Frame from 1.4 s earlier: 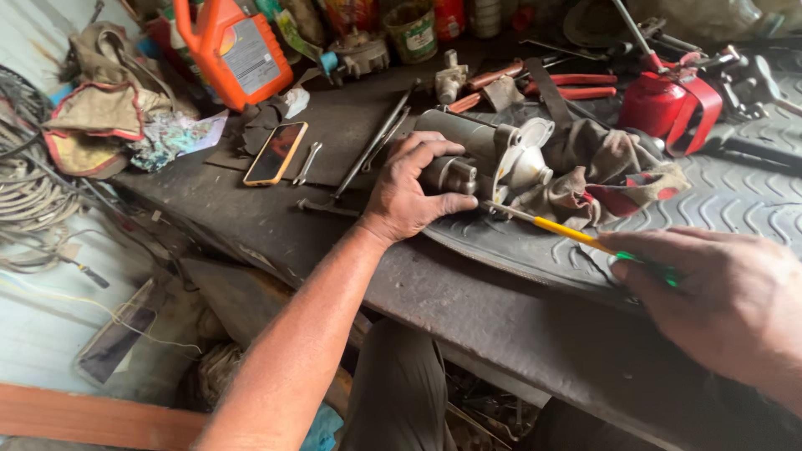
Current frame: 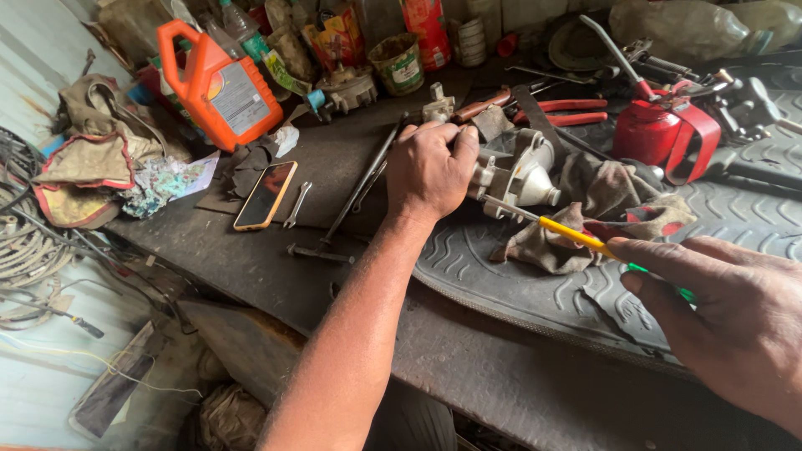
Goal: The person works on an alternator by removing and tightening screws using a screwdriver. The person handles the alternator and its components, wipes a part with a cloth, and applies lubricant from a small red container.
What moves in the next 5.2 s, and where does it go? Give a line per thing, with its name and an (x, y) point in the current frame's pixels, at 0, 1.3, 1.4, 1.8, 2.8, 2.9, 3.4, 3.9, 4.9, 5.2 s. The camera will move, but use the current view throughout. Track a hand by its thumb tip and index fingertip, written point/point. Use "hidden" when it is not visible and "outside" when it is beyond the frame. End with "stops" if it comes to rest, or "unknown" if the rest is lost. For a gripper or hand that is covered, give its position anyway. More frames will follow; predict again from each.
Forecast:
yellow and green screwdriver: (598, 244) (589, 245) (579, 235) (657, 207) (560, 161) (549, 156) stops
dirty grey-brown cloth with red patches: (601, 213) (601, 213) (601, 213) (601, 213) (559, 183) (546, 186) (545, 212) (562, 196) (617, 196) (580, 196)
left hand: (473, 128)/(465, 144) (465, 129)/(456, 152) (464, 134)/(460, 155) (462, 143)/(459, 149) (459, 137)/(460, 139) (457, 137)/(459, 130) (453, 145)/(458, 143) (453, 148)/(452, 153) stops
right hand: (622, 270)/(617, 243) (618, 254)/(601, 237) (620, 271)/(609, 236) (689, 239)/(695, 218) (547, 169)/(555, 159) (528, 176)/(536, 165) (549, 185)/(544, 173) (503, 221)/(505, 208) (524, 237)/(526, 218) (532, 198)/(563, 198)

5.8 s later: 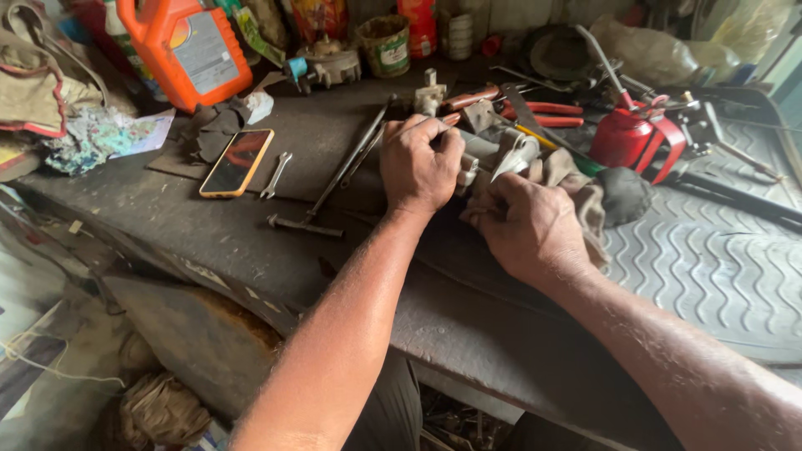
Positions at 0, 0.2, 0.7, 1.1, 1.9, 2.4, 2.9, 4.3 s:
dirty grey-brown cloth with red patches: (579, 194) (581, 194) (565, 189) (586, 195) (595, 196) (596, 195) (596, 197) (599, 190)
left hand: (454, 127)/(452, 134) (454, 127)/(452, 134) (448, 129)/(448, 133) (451, 130)/(451, 133) (453, 127)/(455, 130) (455, 125)/(457, 129) (453, 124)/(456, 119) (486, 137)/(456, 134)
right hand: (476, 212)/(493, 204) (481, 206)/(501, 201) (552, 175)/(532, 182) (480, 211)/(482, 204) (479, 208)/(489, 211) (482, 209)/(501, 209) (489, 204)/(498, 208) (512, 178)/(517, 172)

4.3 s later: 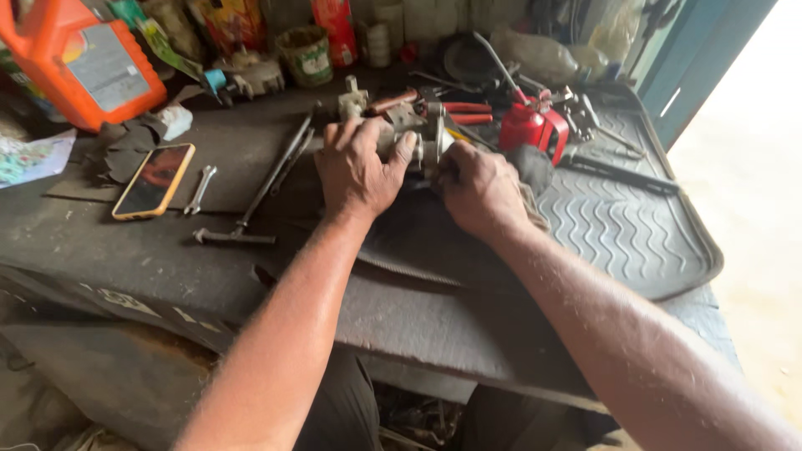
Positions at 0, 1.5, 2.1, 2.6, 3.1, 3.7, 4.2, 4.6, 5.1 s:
silver metal alternator (starter-type motor): (411, 144) (398, 153) (386, 153) (394, 147) (406, 157) (386, 167) (405, 151) (415, 162) (407, 175)
dirty grey-brown cloth with red patches: (520, 178) (499, 183) (453, 175) (454, 183) (502, 144) (434, 180) (439, 156) (392, 209) (387, 60)
left hand: (414, 138)/(387, 136) (341, 124)/(345, 131) (343, 122)/(359, 120) (342, 115)/(354, 113) (333, 111)/(345, 107) (323, 109)/(345, 110) (333, 111)/(330, 105) (378, 128)/(353, 118) (355, 116)/(357, 135)
right hand: (443, 174)/(448, 168) (437, 211)/(435, 204) (351, 189)/(356, 127) (421, 222)/(387, 176) (477, 172)/(484, 158) (351, 124)/(365, 131) (375, 189)/(373, 153) (409, 243)/(389, 224) (394, 67)/(392, 41)

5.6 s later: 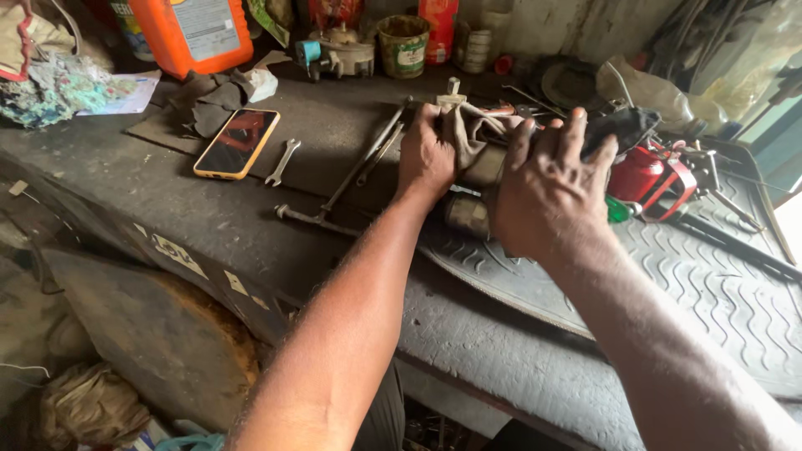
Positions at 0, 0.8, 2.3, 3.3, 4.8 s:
silver metal alternator (starter-type motor): (484, 188) (507, 175) (496, 177) (504, 181) (486, 187)
dirty grey-brown cloth with red patches: (539, 132) (523, 196) (576, 157) (548, 136) (548, 196)
left hand: (446, 128)/(439, 112) (458, 139)/(450, 121) (459, 115)/(446, 121) (456, 116)/(443, 119) (455, 108)/(467, 115)
right hand: (491, 190)/(529, 115) (476, 233)/(471, 221) (510, 205)/(589, 151) (580, 132)/(550, 128) (579, 161)/(582, 176)

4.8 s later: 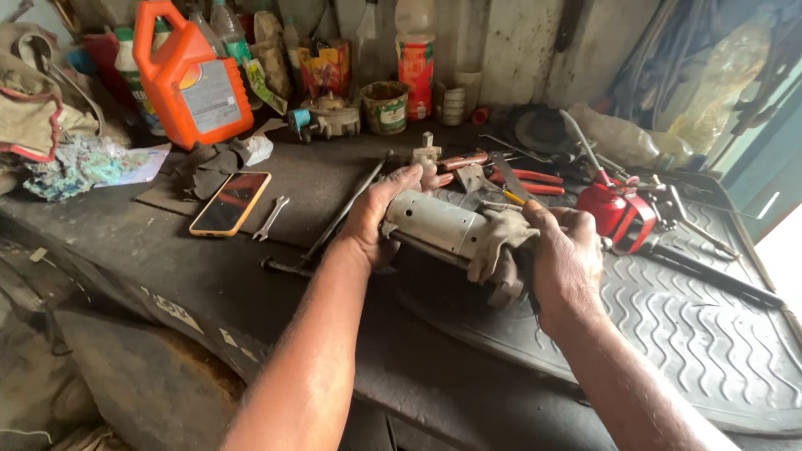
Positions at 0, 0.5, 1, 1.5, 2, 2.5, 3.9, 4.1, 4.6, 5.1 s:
silver metal alternator (starter-type motor): (454, 234) (469, 219) (465, 236) (478, 237) (487, 236) (456, 226) (480, 237) (483, 236) stops
dirty grey-brown cloth with red patches: (514, 238) (529, 191) (519, 202) (613, 175) (427, 233) (461, 199) (497, 206) (502, 206) (546, 312) (519, 221)
left hand: (416, 165)/(430, 170) (437, 182)/(441, 146) (448, 202)/(453, 182) (440, 196)/(438, 198) (417, 176)/(442, 187) (412, 169)/(435, 178) (482, 276)/(463, 212) (490, 273)/(477, 205) (491, 278)/(481, 205) (490, 281)/(476, 208)
right hand: (535, 204)/(544, 216) (547, 177)/(558, 153) (528, 192)/(547, 177) (598, 195)/(590, 172) (435, 288)/(418, 253) (467, 232)/(457, 190) (506, 234)/(500, 178) (510, 238)/(519, 188) (563, 347)/(525, 318) (559, 238)/(522, 206)

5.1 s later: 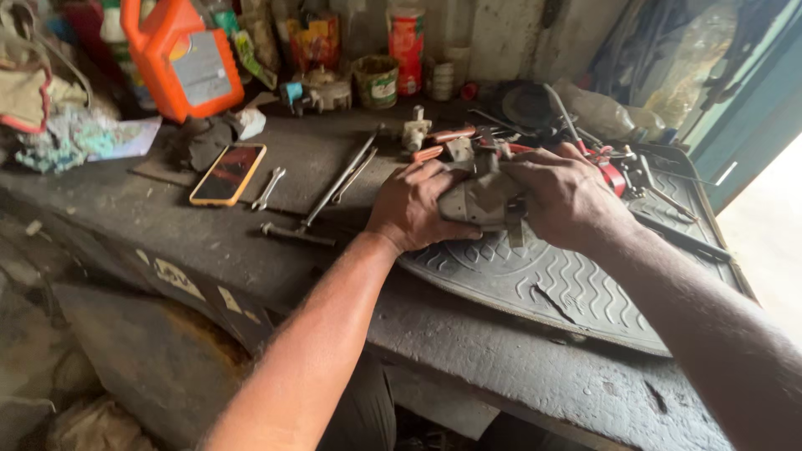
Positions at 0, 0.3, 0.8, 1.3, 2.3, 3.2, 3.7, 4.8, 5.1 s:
silver metal alternator (starter-type motor): (474, 200) (476, 203) (476, 201) (475, 200) (477, 199) (478, 200) (479, 199) (493, 198) (492, 199)
dirty grey-brown cloth with red patches: (501, 188) (531, 241) (589, 276) stops
red oil can with spout: (604, 173) (604, 173) (604, 173) (604, 173) (689, 209) (671, 213) (671, 213) (704, 216) (693, 215)
left hand: (474, 240)/(462, 173) (472, 239)/(464, 172) (476, 240)/(461, 170) (474, 237)/(462, 173) (466, 186)/(448, 176) (469, 185)/(450, 178) (469, 183)/(451, 177) (503, 234)/(474, 177) (504, 237)/(472, 178)
right hand: (537, 198)/(504, 169) (560, 261)/(525, 251) (615, 255)/(582, 249) (623, 155)/(612, 189) (713, 137)/(698, 140) (688, 153)/(673, 152) (689, 160)/(670, 151) (682, 173)/(638, 198) (669, 163)/(635, 202)

